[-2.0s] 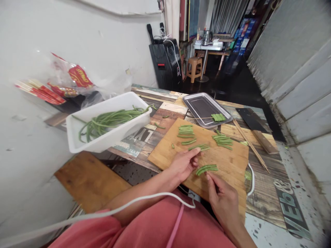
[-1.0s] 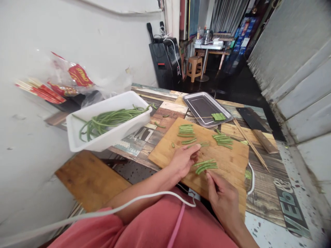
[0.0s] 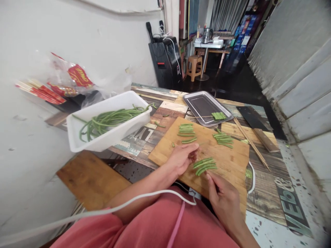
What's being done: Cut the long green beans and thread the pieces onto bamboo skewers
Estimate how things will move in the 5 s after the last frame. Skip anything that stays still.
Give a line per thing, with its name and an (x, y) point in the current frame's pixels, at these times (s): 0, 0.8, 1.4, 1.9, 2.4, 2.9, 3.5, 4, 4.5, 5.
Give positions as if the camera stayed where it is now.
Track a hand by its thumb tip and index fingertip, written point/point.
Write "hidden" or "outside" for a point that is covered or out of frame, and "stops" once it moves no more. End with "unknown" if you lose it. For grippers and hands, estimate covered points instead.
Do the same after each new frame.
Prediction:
cut green bean piece: (189, 141) (189, 141) (189, 141) (190, 141) (191, 142) (194, 147) stops
left hand: (202, 144)/(200, 147) (203, 147)/(201, 148) (206, 154)/(206, 155) (189, 145)/(191, 144) (190, 144)/(191, 145) (192, 149)/(194, 148) stops
right hand: (210, 179)/(204, 174) (211, 180)/(207, 175) (209, 172)/(205, 169) (209, 169)/(206, 166) (207, 170)/(205, 168) (208, 176)/(205, 171) (208, 176)/(205, 172) stops

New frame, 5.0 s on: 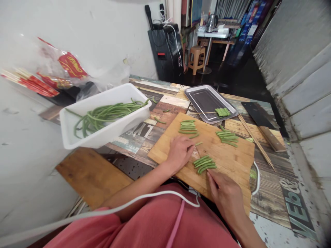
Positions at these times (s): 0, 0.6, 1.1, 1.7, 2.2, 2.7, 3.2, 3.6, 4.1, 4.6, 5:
bamboo skewer with green bean pieces: (205, 165) (205, 165) (205, 165) (205, 165) (204, 163) (205, 162) (204, 160) (201, 154) stops
left hand: (194, 146)/(196, 147) (194, 145)/(196, 147) (194, 145)/(195, 147) (195, 145)/(195, 148) (195, 145)/(196, 147) (195, 144)/(196, 149) (195, 144)/(196, 148) (195, 145)/(196, 149) (185, 135)/(188, 135) (191, 137)/(193, 138) (193, 140)/(196, 138)
right hand: (209, 176)/(206, 174) (210, 176)/(207, 173) (210, 176)/(207, 173) (210, 175)/(207, 173) (210, 174)/(206, 172) (211, 172)/(206, 171) (209, 169)/(206, 171) (209, 162)/(204, 167) (206, 162)/(205, 163) (206, 163)/(204, 165) (207, 165)/(205, 165)

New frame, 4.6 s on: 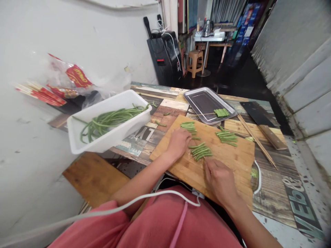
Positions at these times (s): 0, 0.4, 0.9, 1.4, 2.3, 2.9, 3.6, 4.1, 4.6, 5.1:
right hand: (206, 163)/(205, 165) (208, 165)/(205, 165) (207, 165)/(204, 155) (206, 163)/(204, 152) (207, 164)/(206, 163) (207, 166)/(205, 166) (207, 167)/(205, 167) (208, 166)/(206, 168) (207, 165)/(205, 167) (206, 162)/(204, 164)

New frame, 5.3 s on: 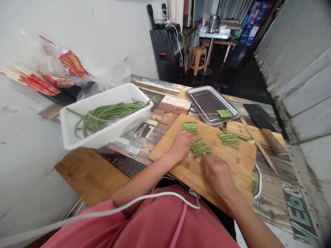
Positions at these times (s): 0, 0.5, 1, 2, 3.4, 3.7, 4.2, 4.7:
cut green bean piece: (193, 134) (192, 133) (192, 133) (196, 139) stops
left hand: (196, 139)/(196, 146) (190, 134)/(192, 136) (190, 134)/(191, 134) (195, 140)/(197, 140) (195, 140)/(200, 138) (195, 139)/(196, 141) (195, 139)/(194, 145) (194, 138)/(196, 145)
right hand: (206, 159)/(204, 163) (209, 163)/(206, 166) (208, 164)/(204, 165) (209, 167)/(206, 166) (210, 167)/(205, 164) (210, 167)/(204, 165) (209, 164)/(205, 167) (207, 158)/(204, 162)

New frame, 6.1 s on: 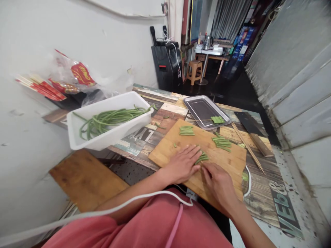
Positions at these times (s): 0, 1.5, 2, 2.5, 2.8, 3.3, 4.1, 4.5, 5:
bamboo skewer with green bean pieces: (201, 159) (203, 160) (204, 159) (204, 160) (203, 159) (202, 161) (203, 160) (194, 159) (194, 159)
cleaver with wooden handle: (251, 129) (251, 127) (273, 123) (239, 152) (226, 158) (222, 159) (219, 158) (223, 158) (211, 167)
left hand: (200, 166)/(203, 152) (200, 169)/(204, 156) (200, 170)/(206, 157) (201, 170)/(205, 157) (201, 169)/(205, 157) (201, 169)/(204, 157) (200, 167)/(205, 157) (191, 164)/(198, 153) (187, 157)/(190, 154)
right hand: (205, 168)/(202, 169) (257, 144)/(259, 141) (274, 142)/(282, 135) (253, 190)/(253, 180) (245, 192)/(239, 181) (243, 190)/(237, 181) (234, 178)/(236, 183) (239, 182)/(241, 188) (228, 198)/(230, 198)

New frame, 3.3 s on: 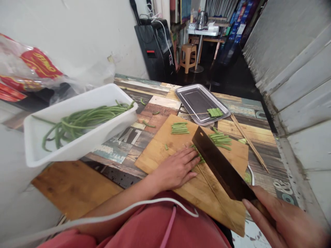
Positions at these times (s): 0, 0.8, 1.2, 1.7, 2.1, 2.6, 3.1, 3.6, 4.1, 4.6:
bamboo skewer with green bean pieces: (199, 164) (199, 164) (194, 158) stops
cleaver with wooden handle: (222, 167) (219, 163) (225, 175) (205, 184) (199, 184) (196, 183) (190, 189) (181, 197) (250, 174) (236, 165)
left hand: (197, 176)/(201, 160) (196, 173)/(201, 160) (185, 172)/(192, 158) (179, 163)/(184, 158) (179, 161)/(183, 159) (180, 159)/(184, 157) (179, 158)/(184, 158) (188, 172)/(184, 163) (174, 154)/(176, 154) (186, 164)/(185, 162)
right hand: (249, 208)/(242, 194) (237, 186)/(239, 190) (244, 196)/(246, 200) (231, 216)/(233, 212) (227, 211)/(231, 214) (227, 209)/(227, 214) unknown

